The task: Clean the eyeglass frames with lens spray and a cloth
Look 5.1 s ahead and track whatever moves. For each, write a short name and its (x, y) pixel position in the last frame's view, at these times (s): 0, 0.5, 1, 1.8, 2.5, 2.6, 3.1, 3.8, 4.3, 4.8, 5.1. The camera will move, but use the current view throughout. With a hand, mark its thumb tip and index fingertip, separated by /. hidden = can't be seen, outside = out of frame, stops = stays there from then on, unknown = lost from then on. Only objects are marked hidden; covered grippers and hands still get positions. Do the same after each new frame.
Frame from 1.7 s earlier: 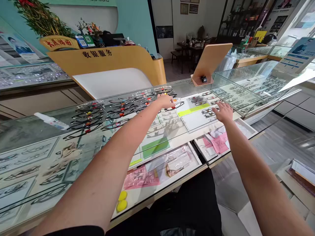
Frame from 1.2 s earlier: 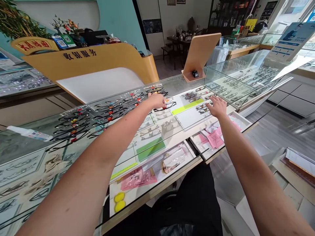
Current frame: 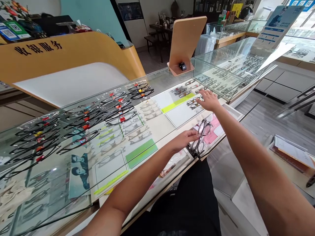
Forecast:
thin-rimmed glasses with red tag: (189, 130) (190, 132) (182, 118) (184, 117) (185, 117) (185, 117) (185, 117) (184, 116) (181, 118) stops

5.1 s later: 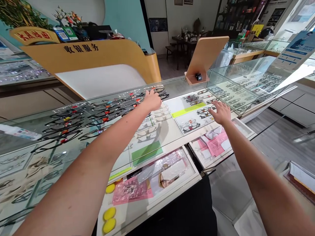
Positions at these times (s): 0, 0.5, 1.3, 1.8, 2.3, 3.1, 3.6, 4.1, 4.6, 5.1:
black glasses with yellow tag: (161, 96) (188, 126) (185, 117) (187, 116) (185, 117) stops
bunch of dark-rimmed glasses: (158, 90) (158, 90) (158, 90) (158, 90) (158, 90) (158, 90) (159, 91) (161, 89) (202, 158) (173, 128)
left hand: (161, 101)/(160, 102) (184, 134)/(188, 130) (190, 121)/(185, 120) (195, 121)/(189, 122) (197, 133)/(194, 135) (152, 93)/(153, 95) (158, 94)/(155, 93) (160, 88)/(158, 96) (194, 163)/(202, 162) (171, 129)/(174, 129)

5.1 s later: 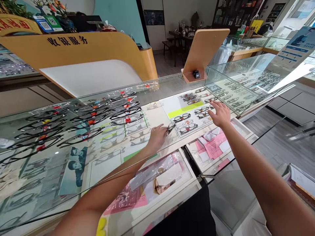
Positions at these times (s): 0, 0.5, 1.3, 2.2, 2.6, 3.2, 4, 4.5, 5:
bunch of dark-rimmed glasses: (169, 130) (170, 105) (173, 106) stops
left hand: (167, 131)/(170, 131) (169, 107)/(170, 110) (172, 107)/(173, 108) (168, 107)/(166, 104) (166, 106)/(164, 103) (185, 156)/(177, 164) (67, 234)/(49, 208) unknown
right hand: (209, 109)/(209, 102) (209, 110)/(209, 103) (209, 110)/(209, 103) (209, 110)/(208, 103) (209, 110)/(208, 103) (209, 110)/(209, 103) (185, 97)/(187, 92) (146, 91)/(148, 88) (154, 91)/(152, 88)

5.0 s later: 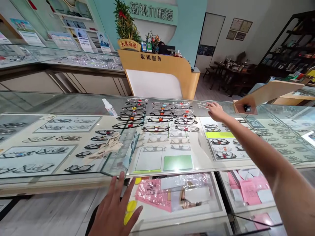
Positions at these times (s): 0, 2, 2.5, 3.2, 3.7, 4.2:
clear glasses with red tag: (205, 106) (209, 121) (209, 121) stops
white drawer with pink papers: (249, 191) (249, 191) (249, 191) (249, 191) (249, 191) (251, 180)
glass cabinet door: (261, 213) (261, 213) (261, 213) (261, 213) (287, 225) (292, 189)
right hand: (208, 111)/(205, 107) (207, 122)/(207, 122) (210, 121)/(209, 124) (231, 178)/(233, 183) (286, 192)/(288, 183) (261, 167)/(267, 159)

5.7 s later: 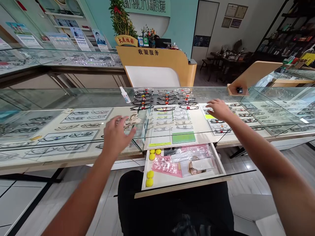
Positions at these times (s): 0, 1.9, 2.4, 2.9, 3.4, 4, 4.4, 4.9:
bunch of dark glasses with red tags: (188, 106) hidden (201, 130) (202, 132) stops
left hand: (136, 128)/(128, 119) (133, 122)/(123, 120) stops

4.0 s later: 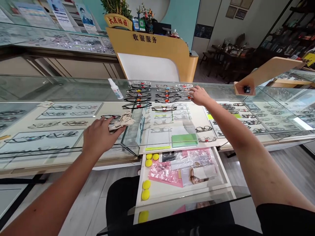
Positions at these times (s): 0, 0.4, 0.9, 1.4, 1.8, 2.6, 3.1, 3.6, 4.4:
bunch of black and clear glasses: (186, 96) (184, 95) (189, 97) (200, 106) (200, 109) (195, 130) (199, 121) (199, 121) (201, 121)
right hand: (190, 98)/(189, 95) (188, 97)/(187, 95) (193, 100)/(191, 98) (207, 109)/(202, 109) (207, 113)/(200, 112) (200, 131)/(195, 130) (203, 122)/(200, 122) (204, 123)/(202, 121) (206, 130)/(205, 131)

